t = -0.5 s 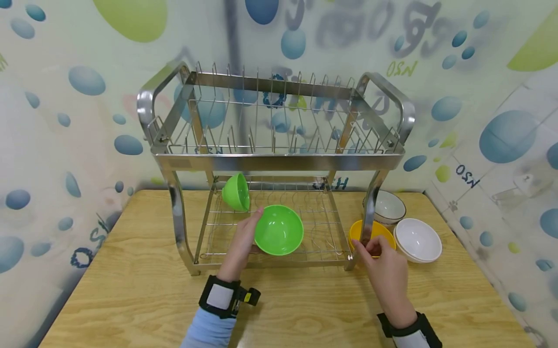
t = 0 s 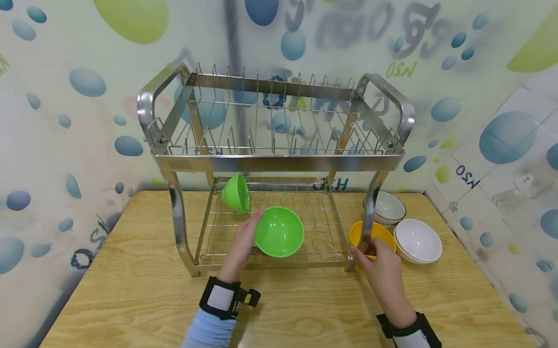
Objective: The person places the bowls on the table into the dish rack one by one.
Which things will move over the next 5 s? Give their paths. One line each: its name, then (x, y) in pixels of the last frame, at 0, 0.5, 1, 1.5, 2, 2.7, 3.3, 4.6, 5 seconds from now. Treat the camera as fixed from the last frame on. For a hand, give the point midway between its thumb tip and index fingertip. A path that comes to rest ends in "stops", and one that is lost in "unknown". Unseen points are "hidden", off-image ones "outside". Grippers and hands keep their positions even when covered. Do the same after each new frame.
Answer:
green plastic bowl: (279, 232) (280, 233) (279, 228) (270, 220) (265, 206) (263, 193) (262, 187) (264, 187) (266, 190)
left hand: (261, 215) (263, 217) (261, 215) (252, 208) (248, 193) (256, 178) (263, 179) stops

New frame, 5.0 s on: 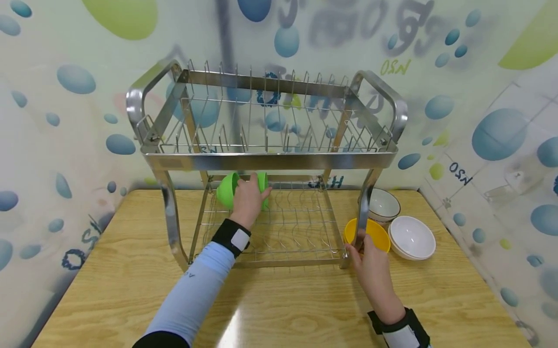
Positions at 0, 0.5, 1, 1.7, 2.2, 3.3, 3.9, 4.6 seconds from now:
left hand: (259, 181) (256, 184) (256, 186) (256, 186) (257, 197) (246, 214) (230, 216) (216, 216)
right hand: (346, 242) (347, 241) (346, 242) (346, 242) (347, 239) (364, 234) (376, 237) (387, 249)

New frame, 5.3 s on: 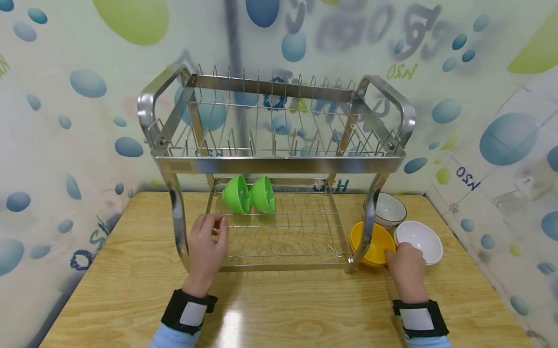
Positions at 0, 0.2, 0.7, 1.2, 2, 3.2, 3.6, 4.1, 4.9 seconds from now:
yellow plastic bowl: (373, 243) (373, 244) (374, 244) (376, 242) (392, 238) (393, 249) (368, 252) (346, 253) (316, 247)
left hand: (220, 220) (220, 220) (221, 219) (224, 219) (227, 211) (256, 214) (264, 217) (268, 219) (274, 222)
right hand: (388, 254) (389, 253) (393, 249) (394, 239) (414, 235) (413, 243) (383, 243) (360, 242) (328, 236)

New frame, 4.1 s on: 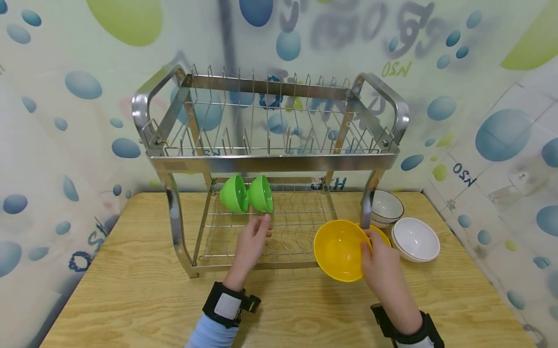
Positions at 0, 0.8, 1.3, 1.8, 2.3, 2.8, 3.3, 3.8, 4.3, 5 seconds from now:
yellow plastic bowl: (343, 250) (313, 245) (301, 244) (292, 242) (292, 242) (284, 237) (278, 233) (274, 231) stops
left hand: (265, 217) (272, 221) (274, 221) (273, 222) (274, 223) (265, 220) (258, 216) stops
right hand: (357, 239) (326, 233) (314, 231) (305, 229) (303, 229) (309, 230) (329, 241) (345, 248) (356, 245) (348, 247)

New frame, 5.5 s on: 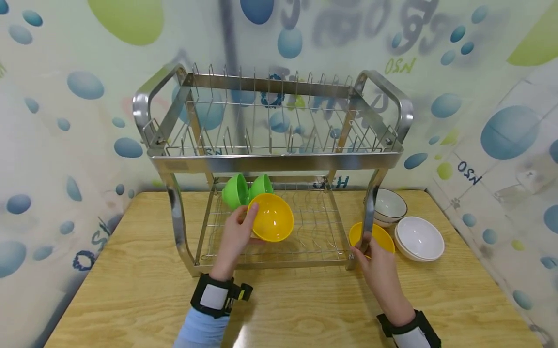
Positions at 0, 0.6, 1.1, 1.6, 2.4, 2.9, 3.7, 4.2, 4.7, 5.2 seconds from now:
yellow plastic bowl: (271, 217) (279, 198) (286, 189) (290, 181) (292, 182) (292, 184) (291, 189) stops
left hand: (254, 206) (271, 187) (286, 180) (292, 177) (291, 181) (291, 181) (290, 186) stops

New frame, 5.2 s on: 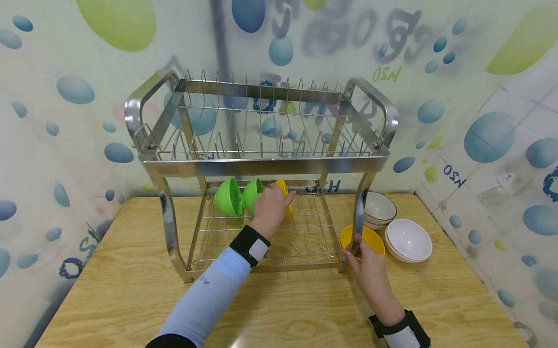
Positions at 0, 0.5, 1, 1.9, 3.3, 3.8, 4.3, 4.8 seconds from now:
left hand: (279, 191) (278, 199) (276, 218) (266, 230) (226, 230) (213, 228) stops
right hand: (341, 251) (341, 250) (343, 244) (364, 236) (386, 250) (379, 253) (375, 255) (382, 249)

